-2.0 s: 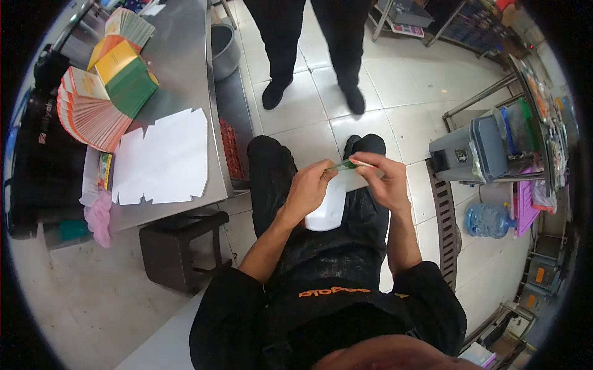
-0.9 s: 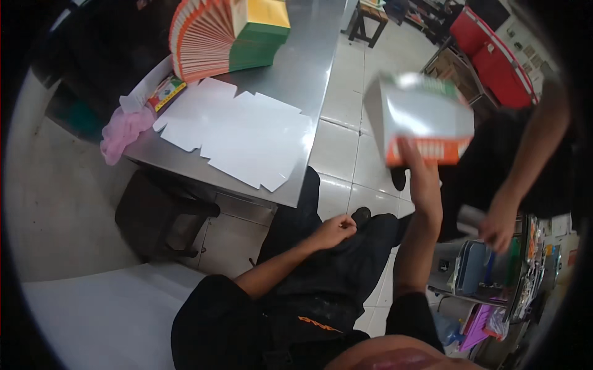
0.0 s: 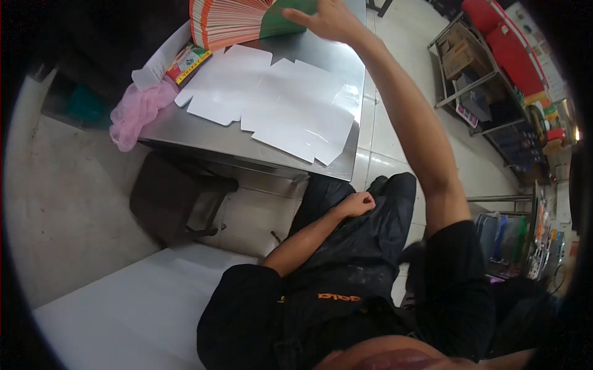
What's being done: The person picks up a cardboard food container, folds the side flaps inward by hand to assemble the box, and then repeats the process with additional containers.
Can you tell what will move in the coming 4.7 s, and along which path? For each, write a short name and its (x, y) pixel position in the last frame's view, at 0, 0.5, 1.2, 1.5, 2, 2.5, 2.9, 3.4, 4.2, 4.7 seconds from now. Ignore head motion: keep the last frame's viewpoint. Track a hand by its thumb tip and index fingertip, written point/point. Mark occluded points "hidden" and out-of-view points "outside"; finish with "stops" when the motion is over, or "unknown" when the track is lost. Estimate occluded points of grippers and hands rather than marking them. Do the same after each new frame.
stack of flat white box blanks: (271, 102) (280, 121) (406, 233) (400, 226) (382, 226) (378, 224) (387, 227) (405, 222) (420, 211) (428, 234)
left hand: (373, 203)/(370, 203) (373, 203)/(370, 202) (377, 203)/(384, 207) (380, 210)/(380, 205) (377, 220)/(378, 212) unknown
right hand: (292, 12)/outside (326, 113)/(341, 100) (442, 226)/(436, 219) (432, 237)/(423, 231) (409, 230)/(413, 232) (414, 218)/(416, 223) (419, 230)/(413, 229) (439, 244)/(432, 236) (411, 235)/(438, 218) (462, 237)/(452, 224)

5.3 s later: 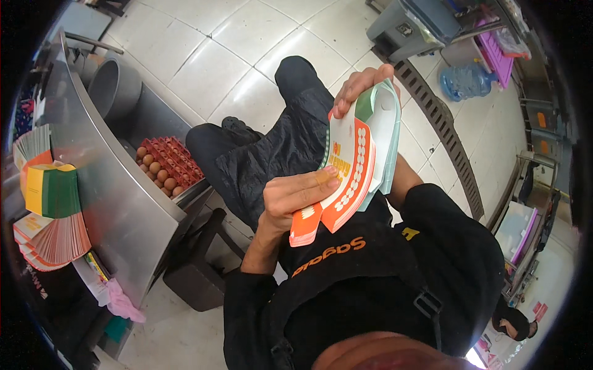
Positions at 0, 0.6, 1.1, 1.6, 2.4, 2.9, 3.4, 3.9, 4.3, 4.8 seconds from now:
stack of flat white box blanks: (357, 153) (355, 146) (300, 110) (314, 138) (282, 153) (304, 165) (334, 165) (336, 165) (327, 141) (325, 146)
left hand: (332, 199)/(334, 177) (308, 188)/(307, 173) (262, 142)/(246, 132) (316, 184)/(310, 122) (242, 104)/(239, 93) (283, 105)/(273, 102) (311, 103)/(293, 104) (331, 118)/(314, 104) (284, 95)/(283, 98) (285, 92)/(288, 91)
right hand: (393, 67)/(350, 94) (379, 61)/(352, 86) (350, 60)/(315, 81) (343, 92)/(305, 64) (284, 171)/(274, 96) (350, 109)/(294, 111) (313, 104)/(309, 94) (324, 104)/(319, 91) (325, 77)/(330, 79) (333, 77)/(331, 81)

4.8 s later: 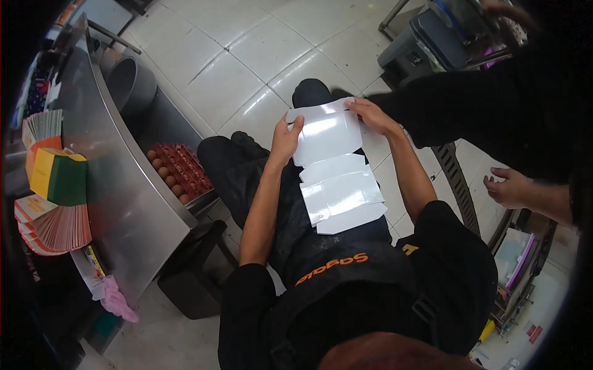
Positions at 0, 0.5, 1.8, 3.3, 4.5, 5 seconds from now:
stack of flat white box blanks: (334, 166) (347, 168) (323, 173) (346, 162) (328, 160) (330, 147)
left hand: (300, 111)/(303, 110) (316, 116)/(309, 111) (334, 112)/(297, 105) (322, 136)/(321, 133) (326, 108)/(301, 112) (319, 154)/(312, 150)
right hand: (347, 101)/(343, 104) (340, 104)/(344, 104) (346, 107)/(350, 112) (336, 117)/(345, 112) (354, 122)/(354, 115) (349, 133)/(347, 137)

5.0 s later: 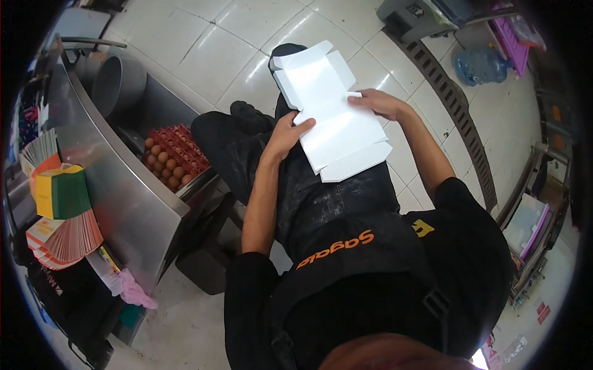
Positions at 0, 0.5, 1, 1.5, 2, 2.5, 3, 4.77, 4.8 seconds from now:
stack of flat white box blanks: (329, 111) (331, 109) (322, 105) (324, 100) (329, 99) (326, 97) (323, 97) (339, 83) (338, 84)
left hand: (317, 119)/(311, 115) (319, 117)/(320, 118) (316, 115)/(315, 121) (303, 96)/(292, 102) (306, 95)/(295, 97) (316, 121)/(316, 116) (327, 123)/(326, 119) (348, 99)/(320, 79) (349, 100)/(319, 78)
right hand: (348, 95)/(347, 98) (347, 97)/(353, 97) (324, 99)/(341, 86) (344, 101)/(352, 103) (350, 99)/(357, 102) (355, 97)/(351, 100) (354, 103)/(362, 97) (354, 108)/(362, 104) (354, 107)/(362, 103)

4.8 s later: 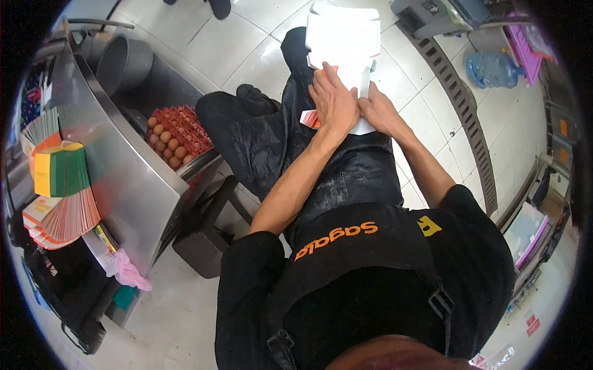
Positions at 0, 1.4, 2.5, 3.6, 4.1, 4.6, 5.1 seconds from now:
stack of flat white box blanks: (345, 69) (333, 65) (308, 55) (299, 22) (160, 96) (147, 174) (137, 181)
left hand: (355, 86)/(325, 62) (324, 109)/(325, 105) (312, 102)/(310, 113) (312, 87)/(301, 78) (275, 125)/(264, 116) (213, 167)/(188, 162) (203, 171)/(188, 150)
right hand: (360, 93)/(368, 90) (362, 103)/(357, 100) (334, 99)/(347, 88) (355, 65)/(352, 55) (249, 63)/(238, 60) (139, 115)/(144, 100) (129, 121)/(123, 119)

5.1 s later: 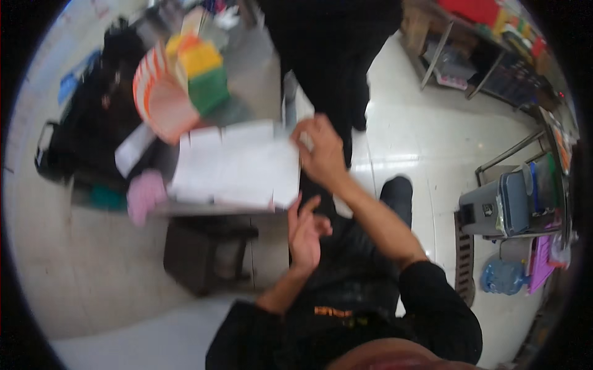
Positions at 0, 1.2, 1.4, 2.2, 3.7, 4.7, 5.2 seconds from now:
single white box blank with printed back: hidden (300, 155) (368, 144) (361, 212) (343, 213) (360, 190) (350, 179)
left hand: (304, 215)/(299, 193) (337, 232)/(344, 225) (360, 243)/(366, 239) (391, 235)/(383, 220) (379, 223)/(380, 222) (378, 227)/(382, 225) (375, 221)/(376, 216)
right hand: (299, 138)/(300, 133) (376, 138)/(380, 129) (421, 171)/(424, 158) (403, 215)/(386, 224) (396, 220)/(394, 215) (388, 223)/(391, 216) (384, 221)/(384, 218)

